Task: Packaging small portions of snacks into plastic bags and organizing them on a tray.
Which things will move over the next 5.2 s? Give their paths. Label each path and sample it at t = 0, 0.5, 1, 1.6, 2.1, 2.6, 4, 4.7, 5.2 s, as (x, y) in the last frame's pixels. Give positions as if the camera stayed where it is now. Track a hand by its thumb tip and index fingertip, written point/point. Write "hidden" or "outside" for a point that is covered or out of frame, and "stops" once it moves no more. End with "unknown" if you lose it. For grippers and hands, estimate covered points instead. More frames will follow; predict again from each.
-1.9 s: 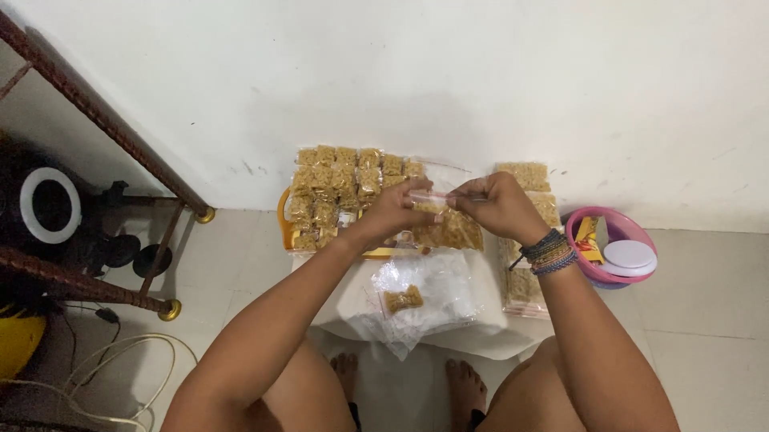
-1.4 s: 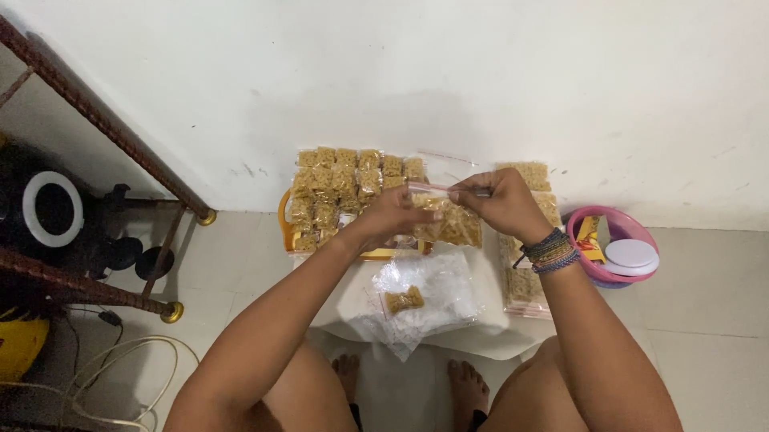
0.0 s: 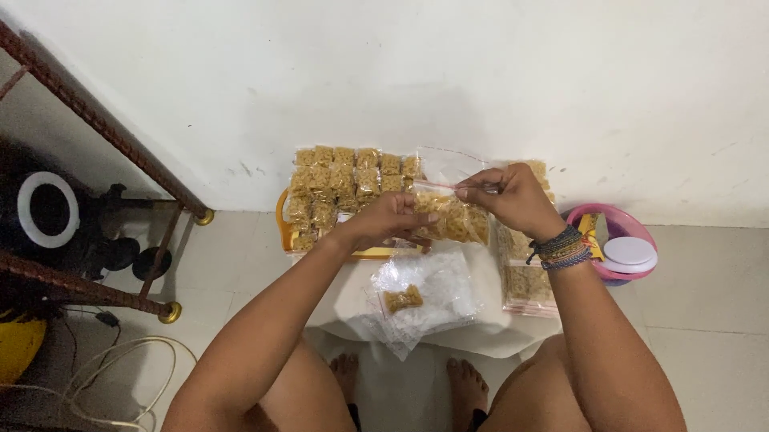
zip bag filled with snack packets: (453, 214) (448, 212) (442, 200) (439, 201) (438, 202) (438, 201) (439, 197) (438, 197) (453, 184)
left hand: (444, 221)/(431, 221) (433, 196)/(433, 191) (424, 184)/(422, 180) (415, 180)/(415, 174) (412, 180)/(412, 170) (402, 173)/(408, 163) (407, 175)/(409, 165) (422, 195)/(419, 189) (421, 200)/(449, 183)
right hand: (464, 196)/(460, 189) (460, 192)/(456, 181) (473, 175)/(469, 164) (473, 175)/(470, 160) (476, 173)/(473, 161) (482, 175)/(471, 170) (472, 188)/(478, 180) (466, 188)/(470, 175) (477, 156)/(463, 194)

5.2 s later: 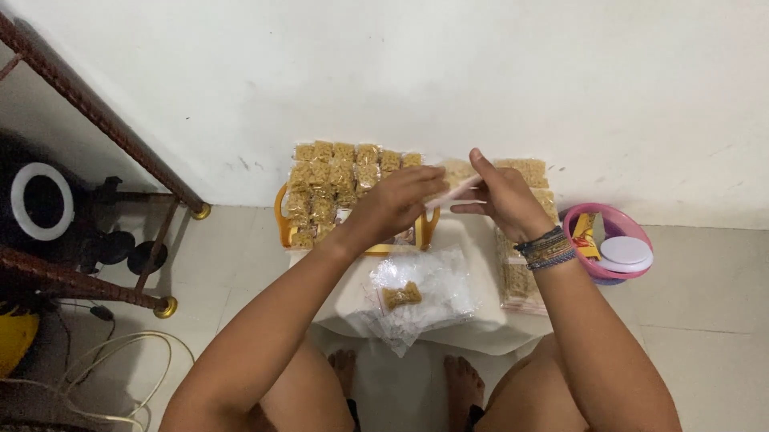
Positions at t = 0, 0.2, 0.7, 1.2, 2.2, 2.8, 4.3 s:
zip bag filled with snack packets: (454, 182) (453, 182) (442, 166) (428, 173) (429, 183) (433, 179) (442, 178)
left hand: (422, 198)/(450, 181) (426, 198)/(451, 194) (409, 204)/(414, 166) (418, 184)/(405, 174) (421, 182)/(403, 186) (421, 183)/(409, 175) (423, 189)/(418, 176)
right hand: (479, 154)/(463, 193) (472, 164)/(466, 180) (473, 162)/(466, 167) (452, 176)/(460, 183) (452, 171)/(462, 183) (455, 173)/(467, 173) (464, 181)/(481, 177)

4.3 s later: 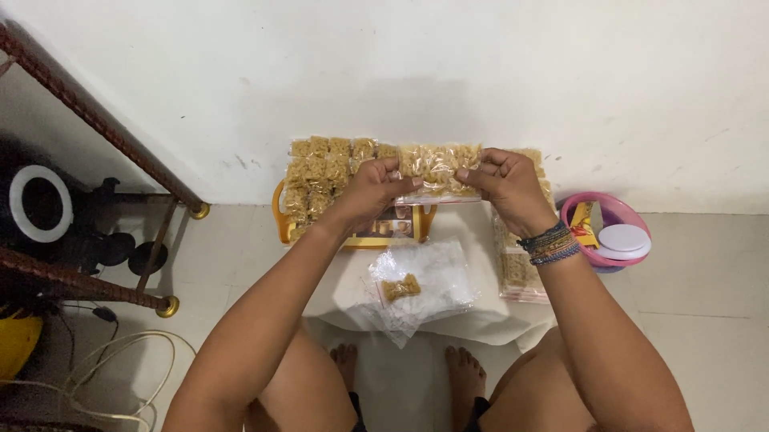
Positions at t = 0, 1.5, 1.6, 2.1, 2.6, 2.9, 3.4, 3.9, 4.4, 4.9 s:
zip bag filled with snack packets: (439, 172) (539, 155) (543, 166) (551, 247) (542, 263) (542, 263) (535, 265) stops
left hand: (419, 184)/(414, 170) (424, 173)/(425, 146) (424, 169)/(426, 143) (420, 170)/(427, 142) (420, 173)/(429, 144) (419, 172)/(427, 145) (420, 173)/(427, 146) (412, 171)/(420, 144) (390, 148)/(390, 137) (373, 193)/(377, 174)
right hand: (461, 174)/(477, 170) (552, 149)/(566, 143) (558, 162)/(570, 153) (569, 247)/(577, 241) (568, 266)/(569, 257) (561, 264)/(574, 255) (531, 267)/(545, 236) (514, 277)/(517, 246) (493, 215)/(494, 198) (406, 249)/(410, 223)

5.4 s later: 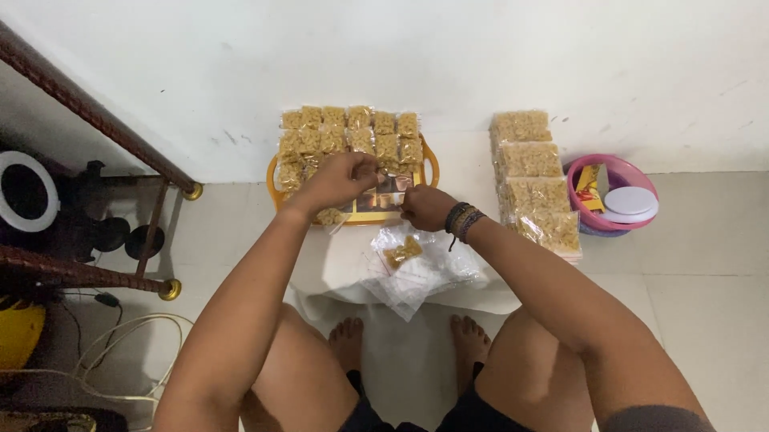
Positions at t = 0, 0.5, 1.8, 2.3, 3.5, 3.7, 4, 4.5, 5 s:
clear zip bag: (417, 244) (396, 218) (389, 149) (382, 169) (362, 125) (362, 124) (363, 120) (378, 129) (378, 143)
small snack packet: (329, 217) (329, 217) (329, 217) (329, 217) hidden hidden (346, 201) (443, 113) (421, 126)
left hand: (373, 184)/(373, 169) (387, 218)/(386, 186) (368, 155)/(363, 143) (381, 154)/(377, 126) (346, 123)/(338, 112) (352, 121)/(343, 111) (356, 123)/(350, 113) (366, 131)/(359, 118) (373, 138)/(365, 125)
right hand: (406, 216)/(412, 216) (404, 196)/(401, 196) (434, 132)/(418, 143) (416, 157)/(424, 131) (336, 238)/(322, 217) (323, 225)/(327, 222) (374, 185)/(373, 175) (483, 104)/(487, 102) (454, 115)/(457, 109)

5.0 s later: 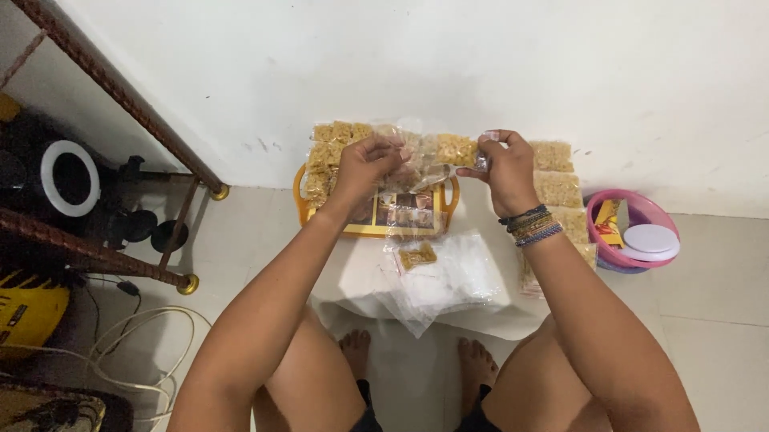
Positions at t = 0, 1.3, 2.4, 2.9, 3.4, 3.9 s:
clear zip bag: (411, 162) (419, 177) (428, 176) (421, 178) (419, 177) (421, 169)
small snack packet: (457, 150) (433, 168) (431, 175) (428, 180) stops
left hand: (407, 157)/(400, 144) (406, 158)/(406, 153) (416, 155)/(415, 173) (425, 153)/(424, 175) (426, 162)/(429, 179) (426, 187)/(425, 177)
right hand: (486, 141)/(489, 135) (449, 158)/(450, 151) (456, 163)/(448, 155) (440, 182)/(441, 162) (440, 182)/(438, 167) (444, 177)/(441, 166)

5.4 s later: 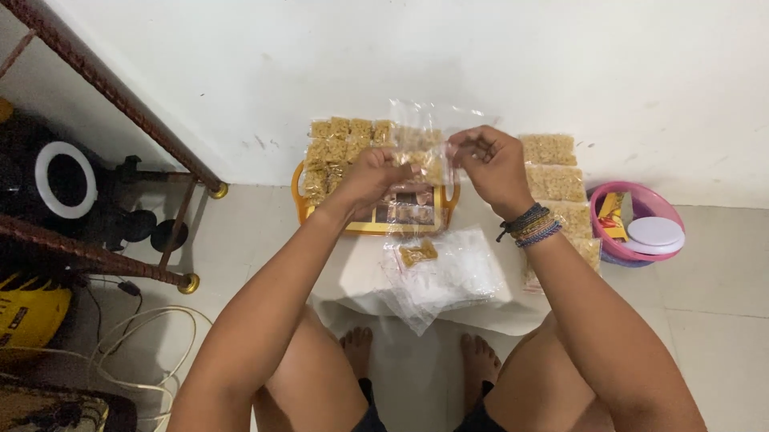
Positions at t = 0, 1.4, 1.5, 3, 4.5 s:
clear zip bag: (433, 142) (406, 112) (412, 110) (419, 132) (420, 148)
small snack packet: (418, 164) (389, 141) (390, 143) (392, 156) (401, 167)
left hand: (422, 170)/(419, 163) (396, 155)/(388, 146) (397, 154)/(390, 143) (396, 159)/(392, 147) (407, 164)/(405, 155)
right hand: (454, 154)/(451, 137) (341, 218)/(344, 201) (366, 204)/(366, 200) (489, 136)/(494, 148) (481, 139)/(498, 155)

